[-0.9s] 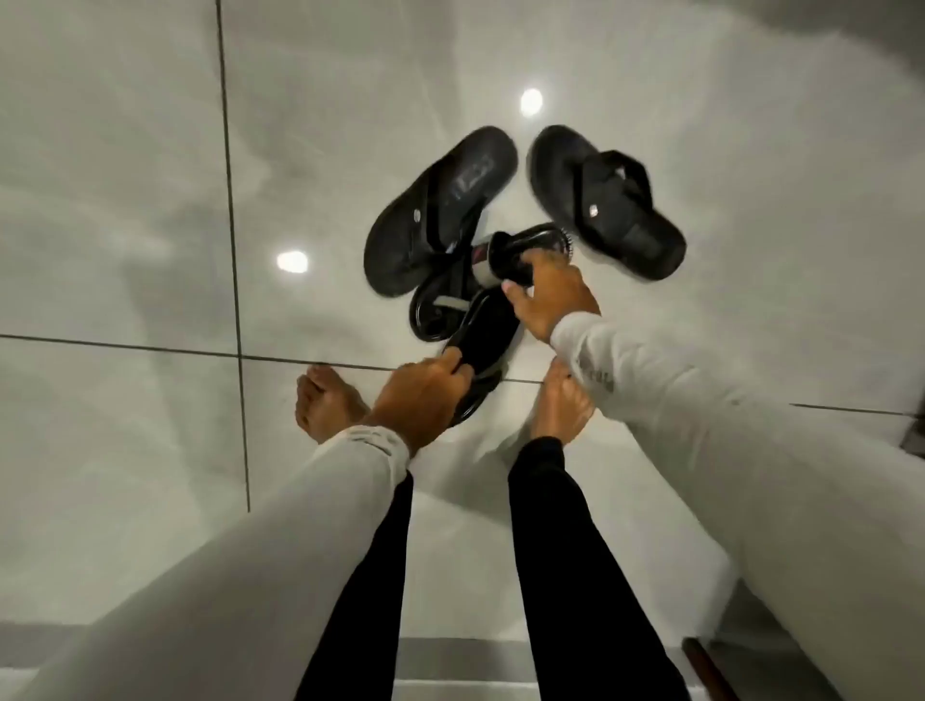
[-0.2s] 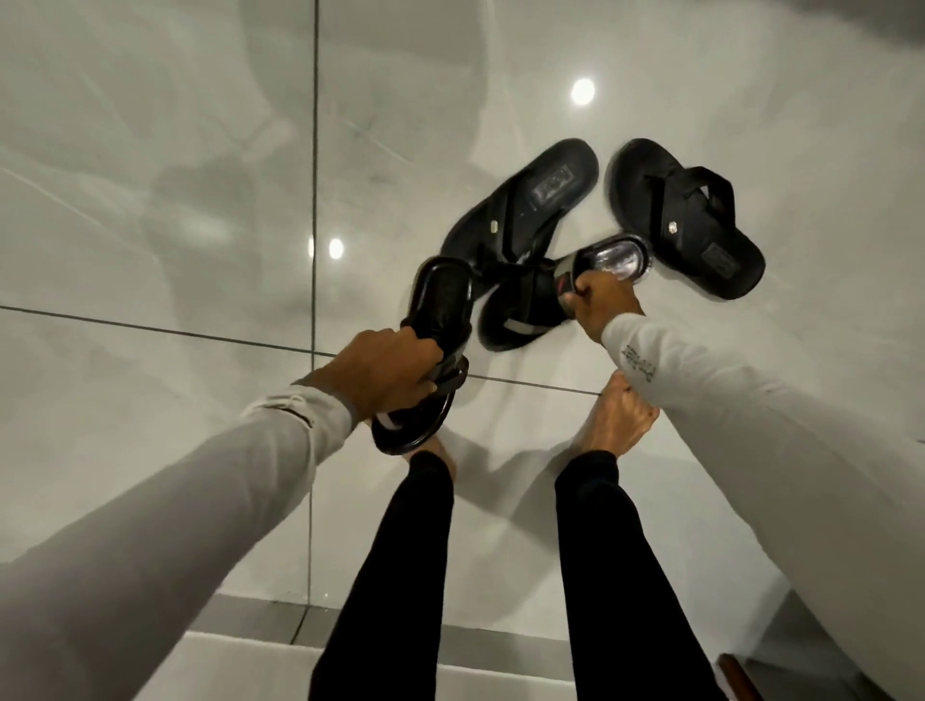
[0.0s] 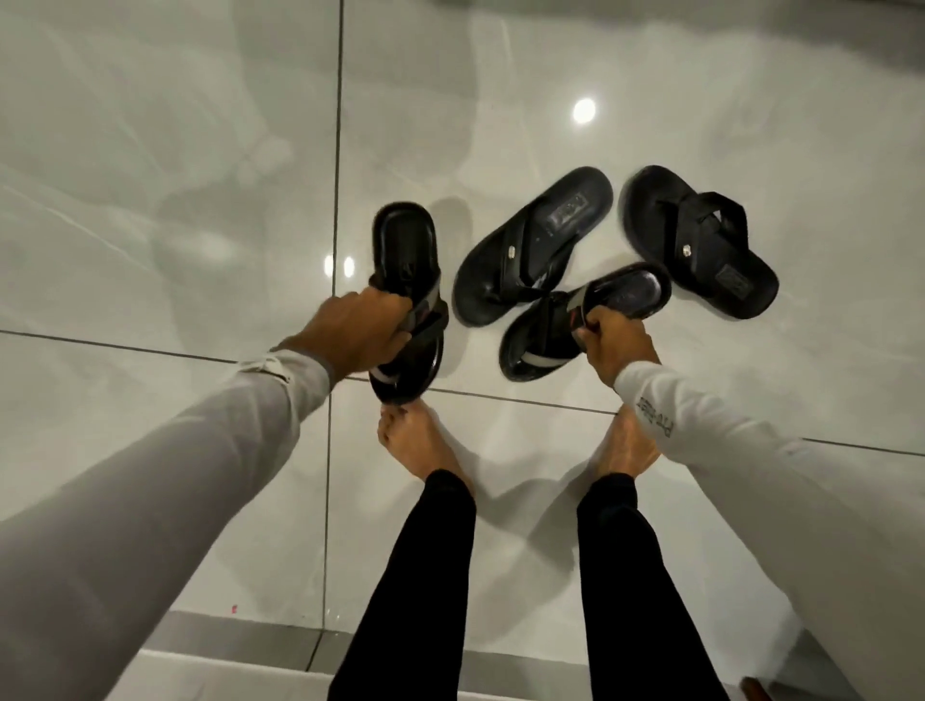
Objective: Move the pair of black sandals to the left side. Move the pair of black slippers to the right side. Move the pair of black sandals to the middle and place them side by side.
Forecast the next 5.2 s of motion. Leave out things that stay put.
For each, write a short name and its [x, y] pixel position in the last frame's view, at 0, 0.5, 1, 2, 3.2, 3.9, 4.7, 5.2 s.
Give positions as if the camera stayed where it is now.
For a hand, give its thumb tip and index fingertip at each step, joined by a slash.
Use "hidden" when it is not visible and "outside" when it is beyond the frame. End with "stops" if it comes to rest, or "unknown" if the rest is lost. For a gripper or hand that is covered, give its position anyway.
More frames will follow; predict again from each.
black sandal with grey straps: [406, 301] [399, 251] stops
black sandal with grey straps: [581, 319] [590, 342] [351, 269] [311, 258] stops
black flip-flop slipper: [532, 246] [532, 246] [532, 246] [533, 239] [668, 214] [836, 153] [853, 156] [853, 156]
black flip-flop slipper: [699, 241] [699, 241] [699, 241] [700, 234] [758, 234] outside outside outside
left hand: [404, 332]/[395, 322] [364, 303]/[367, 251] [206, 348]/[175, 290] [525, 287]/[546, 272] [713, 267]/[715, 243] [908, 200]/[899, 180] [644, 314]/[658, 232] [449, 346]/[431, 275]
right hand: [580, 333]/[585, 335] [567, 357]/[578, 352] [301, 262]/[313, 259] [678, 258]/[680, 247] [751, 271]/[751, 244] outside [745, 301]/[777, 218] [541, 309]/[549, 226]

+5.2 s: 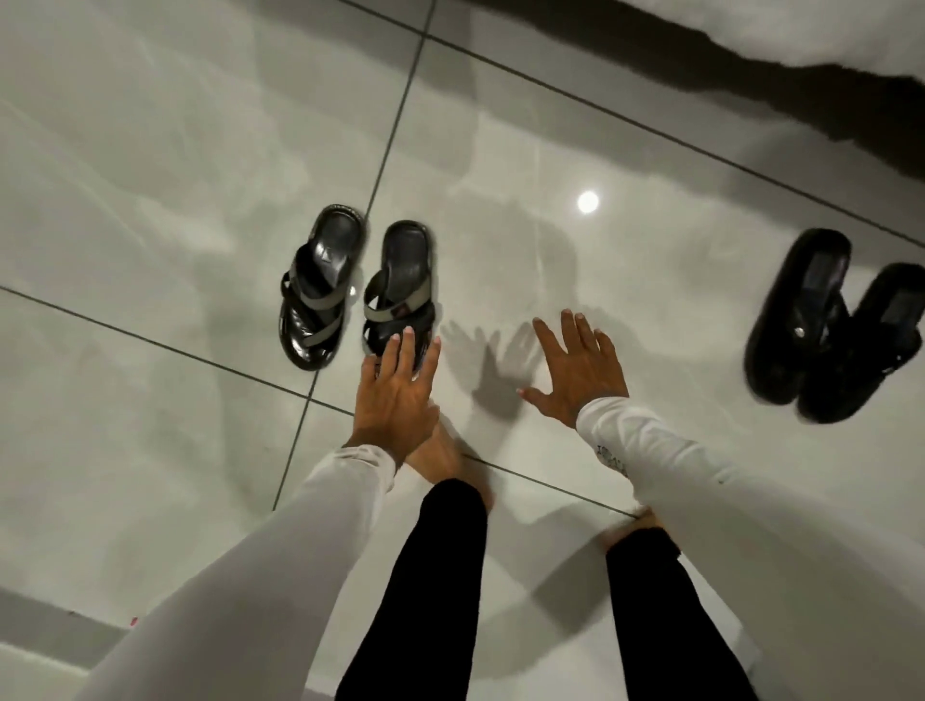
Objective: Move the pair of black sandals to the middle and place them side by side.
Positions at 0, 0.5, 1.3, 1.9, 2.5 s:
black sandal with grey straps: [402, 293] [399, 303] [486, 234] [507, 193] [514, 185]
black sandal with grey straps: [321, 286] [322, 284] [430, 211] [450, 174] [459, 163]
left hand: [432, 403]/[432, 337] [325, 302]/[320, 284] [446, 214]/[446, 201] [454, 171]/[460, 156] [472, 155]/[482, 122]
right hand: [521, 388]/[543, 319] [403, 346]/[388, 298] [497, 240]/[495, 225] [521, 195]/[518, 180] [530, 194]/[533, 150]

